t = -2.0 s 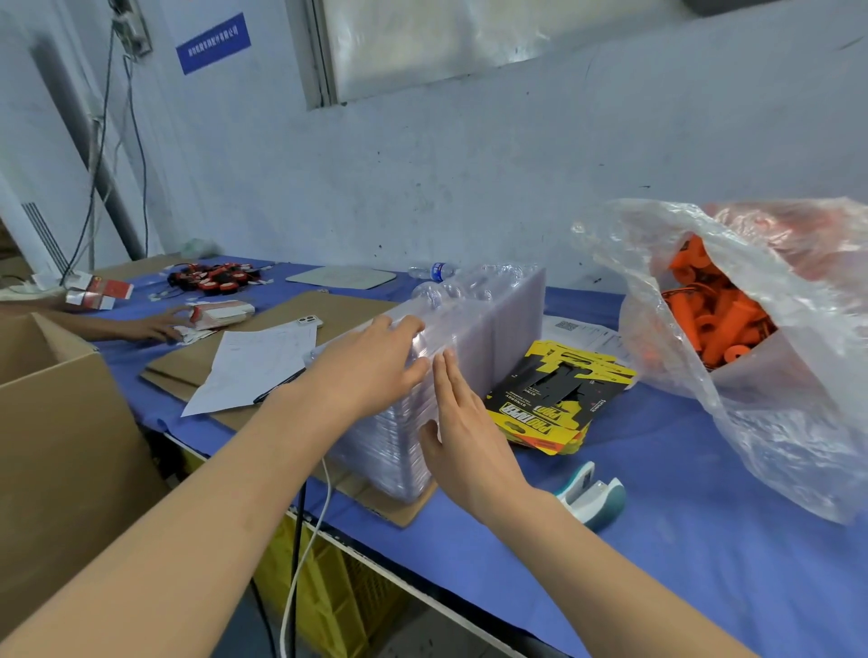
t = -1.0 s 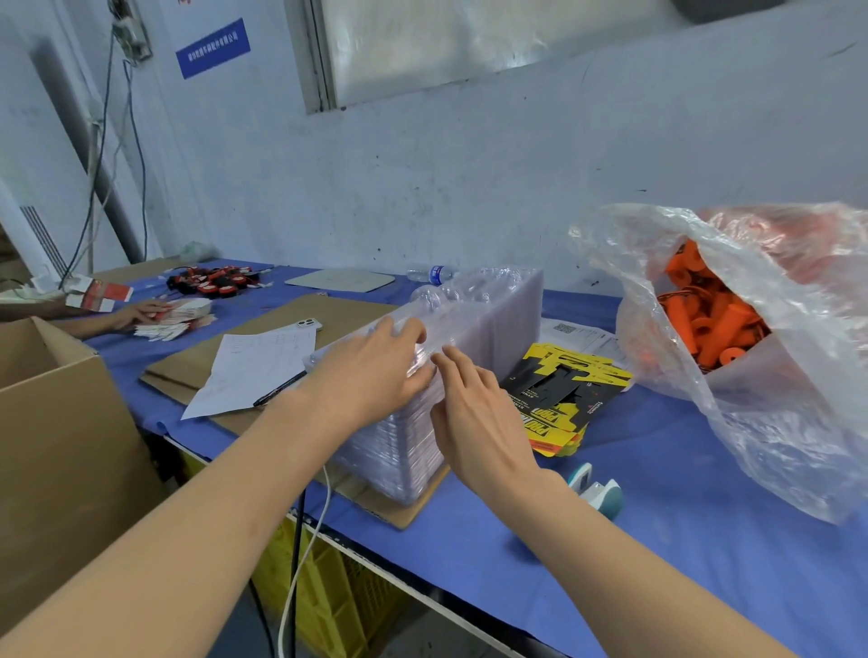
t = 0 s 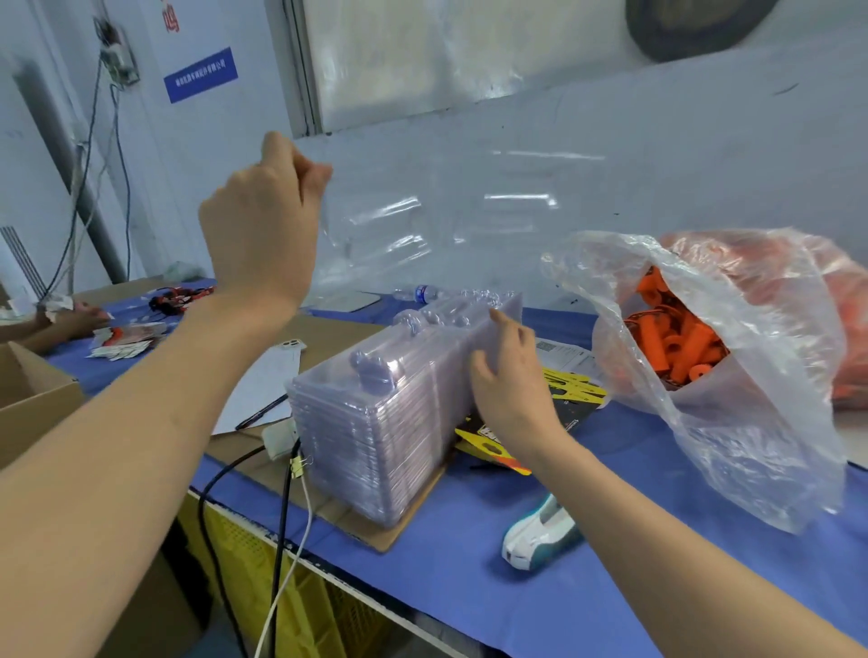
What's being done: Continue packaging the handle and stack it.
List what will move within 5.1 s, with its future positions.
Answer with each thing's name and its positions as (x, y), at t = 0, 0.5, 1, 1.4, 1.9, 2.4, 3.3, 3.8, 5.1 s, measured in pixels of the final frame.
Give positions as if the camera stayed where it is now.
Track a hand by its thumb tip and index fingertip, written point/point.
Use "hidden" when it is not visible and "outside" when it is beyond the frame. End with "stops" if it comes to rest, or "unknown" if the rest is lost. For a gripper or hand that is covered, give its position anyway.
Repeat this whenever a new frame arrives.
clear plastic clamshell package: (445, 217) (584, 293) outside outside stops
left hand: (323, 155)/(296, 171) (391, 262)/(394, 276) (625, 474)/(638, 484) (695, 503)/(694, 488) (836, 570)/(822, 532) (826, 616)/(805, 589) outside (863, 554)/(860, 564) (539, 412)/(536, 420)
right hand: (478, 346)/(492, 300) (786, 302)/(768, 299) outside outside outside/(861, 506) (848, 572)/(810, 531) outside outside (838, 511)/(798, 492)

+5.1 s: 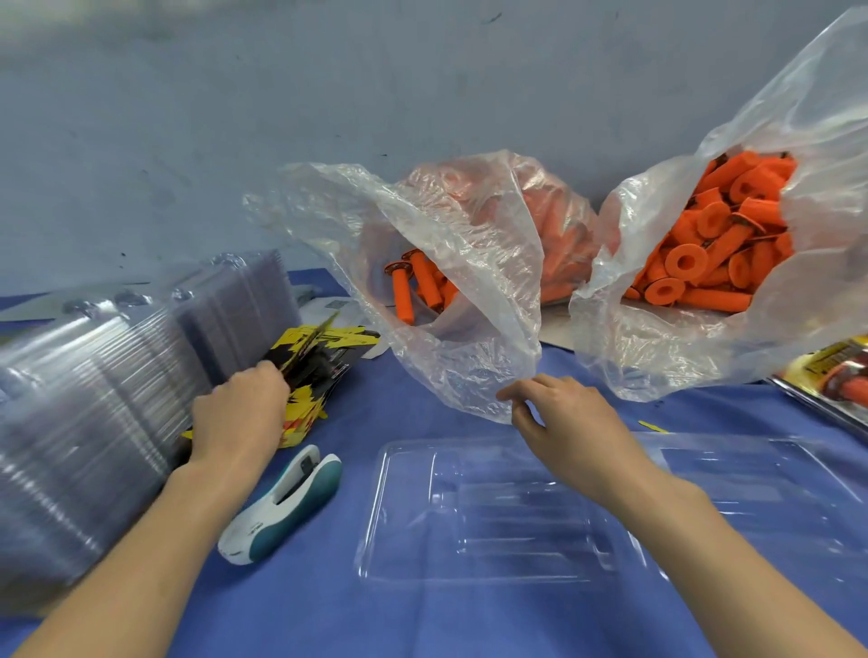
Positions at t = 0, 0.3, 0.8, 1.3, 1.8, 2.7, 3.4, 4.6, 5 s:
black and yellow insert card: (292, 364) (280, 340) (269, 358) (173, 283) (255, 338) (522, 423) (479, 403) (487, 500) (497, 499)
left hand: (262, 381)/(265, 390) (233, 325)/(216, 335) (282, 380)/(266, 403) (195, 293)/(195, 314) (249, 288)/(265, 323) (415, 382)/(423, 361) (392, 429)/(400, 426) (399, 463)/(400, 484) (408, 466)/(404, 492)
right hand: (517, 397)/(497, 390) (516, 388)/(495, 372) (296, 420)/(281, 377) (270, 424)/(263, 410) (386, 280)/(353, 300) (654, 352)/(616, 374) (628, 409)/(614, 403) (617, 448)/(607, 455) (618, 464)/(599, 454)

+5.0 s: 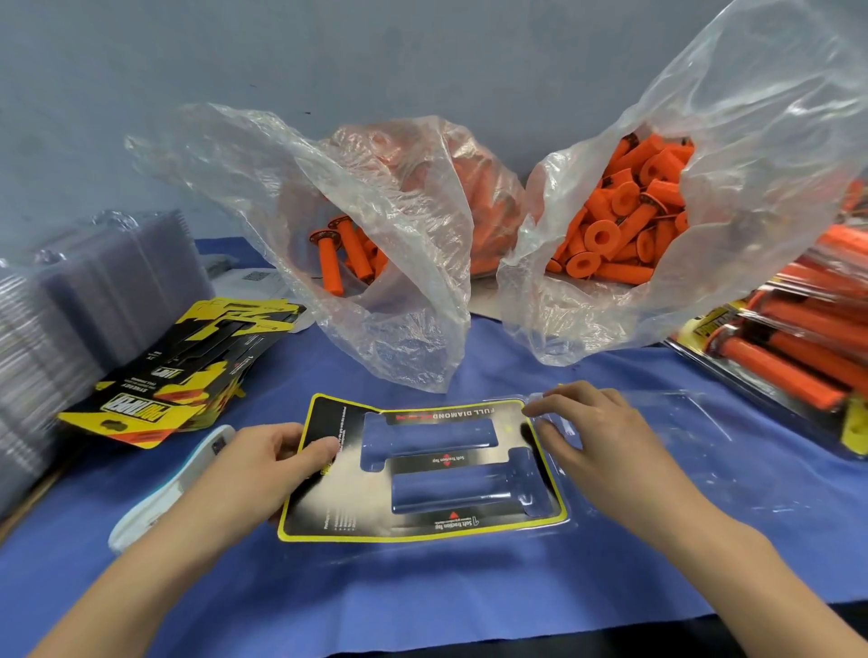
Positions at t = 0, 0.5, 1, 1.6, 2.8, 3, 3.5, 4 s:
left hand: (334, 438)/(330, 466) (312, 424)/(308, 413) (364, 451)/(359, 404) (397, 519)/(393, 416) (383, 505)/(381, 413) (382, 505)/(381, 416) (380, 478)/(383, 403) (337, 456)/(344, 422)
right hand: (538, 422)/(521, 414) (533, 422)/(518, 414) (388, 489)/(391, 412) (416, 515)/(419, 412) (498, 433)/(468, 400) (532, 426)/(489, 397) (524, 422)/(498, 384) (466, 429)/(443, 394)

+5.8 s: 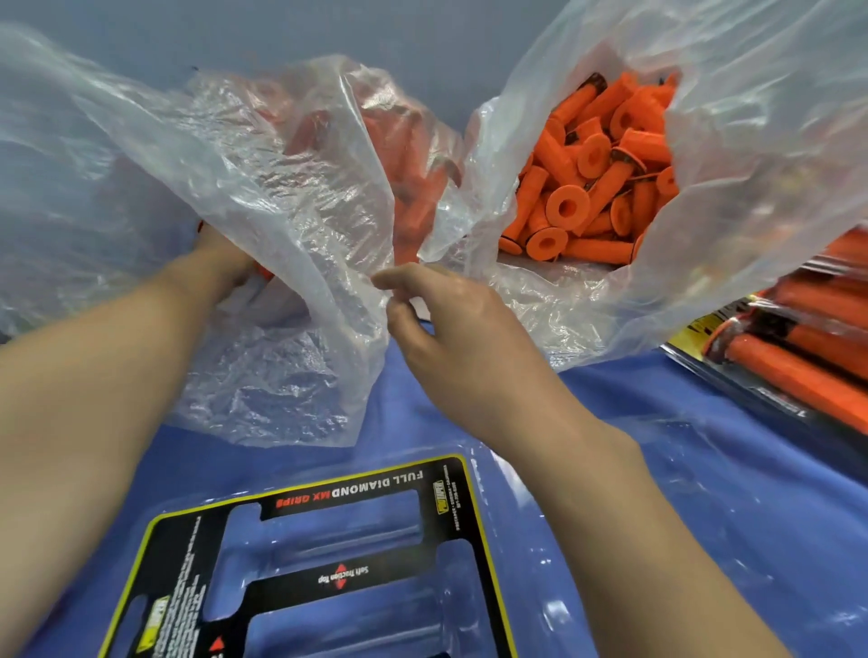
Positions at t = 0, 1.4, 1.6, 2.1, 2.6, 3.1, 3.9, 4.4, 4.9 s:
orange rubber handle grip: (255, 269) (180, 493) (175, 497) (243, 469) (222, 474) (235, 484) (236, 506) (280, 505) (296, 511)
left hand: (252, 253)/(245, 247) (131, 509)/(97, 458) (122, 498)/(72, 468) (172, 501)/(128, 477) (156, 504)/(141, 496) (150, 458)/(176, 482) (132, 429)/(121, 466) (179, 444)/(187, 477) (221, 435)/(222, 454)
right hand: (398, 297)/(371, 275) (206, 494)/(161, 437) (170, 501)/(164, 450) (252, 469)/(194, 340) (303, 453)/(179, 342) (191, 503)/(244, 426) (241, 512)/(262, 465) (262, 530)/(284, 469) (264, 540)/(293, 462)

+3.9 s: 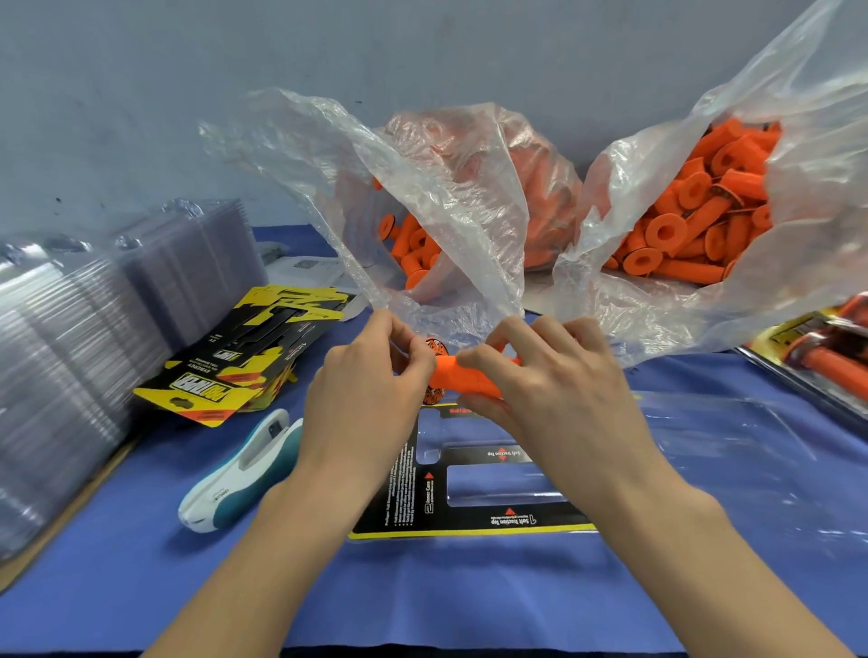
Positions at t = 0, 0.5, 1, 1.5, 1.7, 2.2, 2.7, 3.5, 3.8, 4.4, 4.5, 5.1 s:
orange rubber handle grip: (481, 379) (490, 391) (503, 391) (499, 420) (500, 420) (483, 417) (486, 425) (493, 436) stops
left hand: (423, 333)/(412, 352) (422, 353)/(420, 374) (456, 348)/(449, 361) (441, 388)/(437, 392) (441, 390)/(438, 396) (427, 384)/(424, 392) (432, 389)/(429, 397) (448, 397)/(448, 419) (435, 400)/(438, 415) (397, 378)/(401, 376) (383, 384)/(389, 387) (360, 394)/(366, 391)
right hand: (468, 391)/(482, 366) (475, 406)/(485, 375) (481, 408)/(490, 372) (559, 364)/(533, 358) (576, 392)/(536, 358) (581, 418)/(538, 380) (571, 403)/(548, 379) (575, 412)/(549, 387) (576, 412)/(550, 385) (583, 411)/(550, 383) (580, 401)/(546, 373) (515, 426)/(504, 369)

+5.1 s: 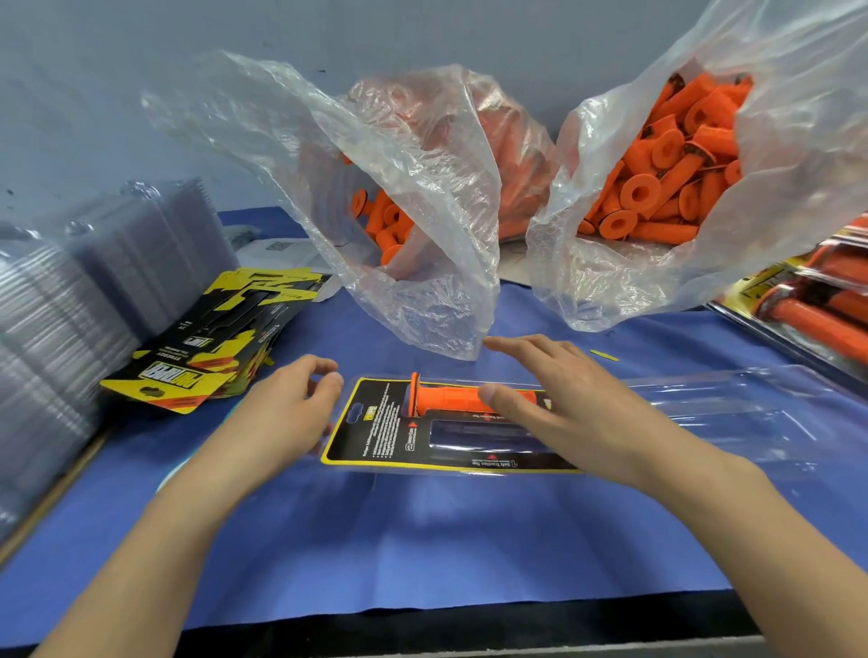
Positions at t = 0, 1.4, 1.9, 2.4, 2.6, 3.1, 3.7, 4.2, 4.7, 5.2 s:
orange rubber handle grip: hidden (642, 209) (666, 207) (556, 234) (511, 229) (498, 249) (495, 270) (549, 264) (534, 272) (506, 397)
left hand: (334, 370)/(340, 367) (631, 224)/(628, 190) (629, 195)/(665, 184) (539, 308)/(546, 294) (467, 306)/(473, 298) (456, 283)/(435, 264) (446, 300)/(447, 286) (427, 274)/(435, 280) (455, 277)/(447, 296) (446, 366)/(429, 395)
right hand: (486, 390)/(476, 336) (675, 269)/(664, 246) (712, 188)/(645, 211) (563, 208)/(508, 218) (508, 238)/(475, 234) (475, 265)/(447, 270) (473, 275)/(443, 288) (518, 262)/(505, 240) (499, 279)/(487, 257) (597, 377)/(559, 351)

